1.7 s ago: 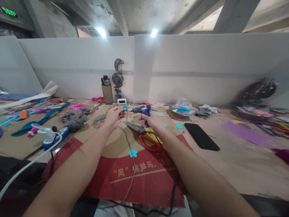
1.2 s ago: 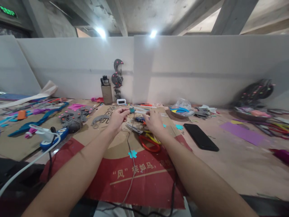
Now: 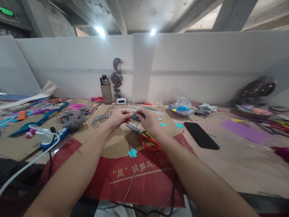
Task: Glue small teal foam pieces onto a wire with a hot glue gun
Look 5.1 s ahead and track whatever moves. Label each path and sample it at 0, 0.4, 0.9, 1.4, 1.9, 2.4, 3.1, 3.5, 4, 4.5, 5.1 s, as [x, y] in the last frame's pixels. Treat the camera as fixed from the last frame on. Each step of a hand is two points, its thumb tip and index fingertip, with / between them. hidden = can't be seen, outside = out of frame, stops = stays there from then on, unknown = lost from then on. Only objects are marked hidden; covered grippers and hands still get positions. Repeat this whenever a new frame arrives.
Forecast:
left hand: [134, 114]/[133, 115] [133, 112]/[129, 114] [133, 112]/[130, 110] [133, 112]/[131, 109] [134, 111]/[130, 111] [137, 114]/[135, 110] [134, 112]/[131, 111] [138, 116]/[138, 113] [139, 115]/[138, 115] [138, 116]/[138, 116] [137, 113]/[136, 115]
right hand: [137, 115]/[135, 114] [138, 114]/[137, 114] [140, 111]/[140, 114] [138, 113]/[137, 112] [139, 110]/[140, 116] [140, 109]/[138, 117] [139, 111]/[138, 113] [139, 110]/[141, 116] [139, 109]/[139, 117] [137, 111]/[137, 120] [138, 113]/[137, 113]

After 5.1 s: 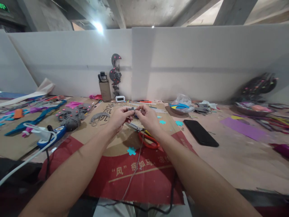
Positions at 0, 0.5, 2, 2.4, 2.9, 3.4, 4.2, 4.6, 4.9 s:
small teal foam piece on grey wire: [134, 113] [135, 112] [133, 114] [135, 113] [135, 113] [136, 114] [131, 112] [126, 110] [124, 109]
left hand: [136, 111]/[135, 113] [138, 115]/[138, 114] [135, 110]/[133, 112] [136, 111]/[134, 112] [136, 111]/[135, 112] [137, 113]/[136, 111] [132, 109]/[131, 111] [127, 107]/[126, 110] [125, 106]/[123, 108]
right hand: [137, 111]/[136, 111] [139, 111]/[138, 112] [136, 112]/[137, 114] [138, 112]/[138, 114] [137, 111]/[138, 112] [138, 112]/[138, 114] [135, 112]/[135, 115] [135, 114]/[133, 118] [131, 119]/[131, 125]

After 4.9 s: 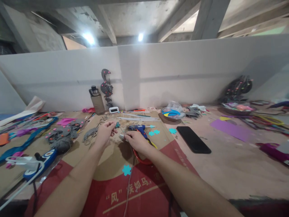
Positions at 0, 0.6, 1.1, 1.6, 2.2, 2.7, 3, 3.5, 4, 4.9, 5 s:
blue hot glue gun: [139, 128] [139, 128] [137, 128] [139, 122] [129, 119] [127, 121] [126, 122] [126, 122] [126, 122] [136, 120] [137, 120]
small teal foam piece on grey wire: [117, 125] [114, 123] [115, 122] [116, 122] [112, 120] stops
left hand: [118, 122]/[116, 124] [114, 121]/[113, 123] [114, 120]/[114, 120] [115, 121]/[115, 121] [110, 119]/[111, 120] stops
right hand: [126, 135]/[126, 141] [123, 139]/[123, 136] [140, 131]/[144, 130] [142, 129]/[141, 127] [131, 128]/[130, 122] [129, 130]/[128, 125] [128, 131]/[127, 125] [129, 131]/[127, 127] [128, 131]/[127, 127] unknown

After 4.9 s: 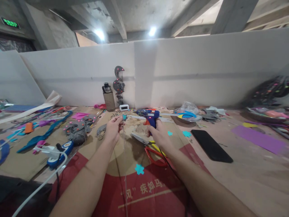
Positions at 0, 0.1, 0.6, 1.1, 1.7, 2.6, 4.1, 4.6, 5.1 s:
blue hot glue gun: [150, 119] [151, 119] [159, 127] stops
small teal foam piece on grey wire: [125, 118] [126, 118] [132, 119] [139, 124] [140, 125] [140, 128] [140, 131] [141, 129] [142, 129]
left hand: [124, 116]/[123, 117] [125, 117]/[124, 117] [131, 121]/[131, 120] [138, 123]/[138, 124] [140, 124]/[139, 125] [141, 127]/[140, 129] [140, 131]/[139, 131] [133, 124]/[132, 126] [141, 129]/[141, 127]

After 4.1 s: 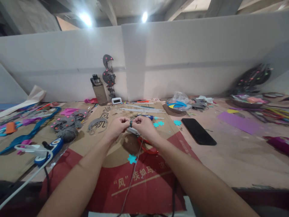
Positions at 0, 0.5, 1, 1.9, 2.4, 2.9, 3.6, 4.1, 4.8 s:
left hand: [131, 123]/[130, 124] [124, 117]/[123, 118] [132, 121]/[132, 119] [130, 122]/[130, 124] [131, 122]/[130, 123] [129, 122]/[130, 123] [130, 123]/[130, 125] [122, 117]/[121, 120] [130, 119]/[128, 121]
right hand: [132, 123]/[133, 124] [134, 120]/[136, 122] [134, 120]/[135, 122] [132, 124]/[134, 125] [132, 123]/[134, 124] [132, 124]/[134, 125] [131, 126]/[132, 127] [136, 120]/[140, 122] [136, 126]/[135, 128]

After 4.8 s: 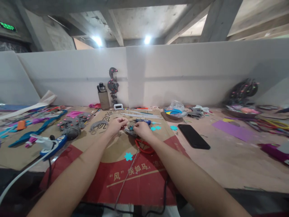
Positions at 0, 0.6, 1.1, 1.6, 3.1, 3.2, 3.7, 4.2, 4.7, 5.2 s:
small teal foam piece on grey wire: [131, 128] [131, 129] [132, 132] [132, 132] [132, 132] [132, 132] [133, 132] [131, 127] [128, 123] [125, 121]
left hand: [129, 120]/[127, 123] [132, 121]/[131, 124] [131, 122]/[129, 124] [130, 121]/[128, 124] [131, 124]/[130, 127] [132, 127]/[131, 129] [133, 132]/[132, 131] [132, 127]/[132, 127] [129, 122]/[128, 124] [126, 120]/[125, 120]
right hand: [135, 128]/[134, 130] [136, 128]/[135, 124] [136, 128]/[135, 129] [131, 122]/[129, 121] [136, 121]/[133, 122] [138, 126]/[136, 128] [137, 131]/[138, 133] [135, 126]/[134, 129] [134, 124]/[133, 127] [144, 126]/[147, 126]

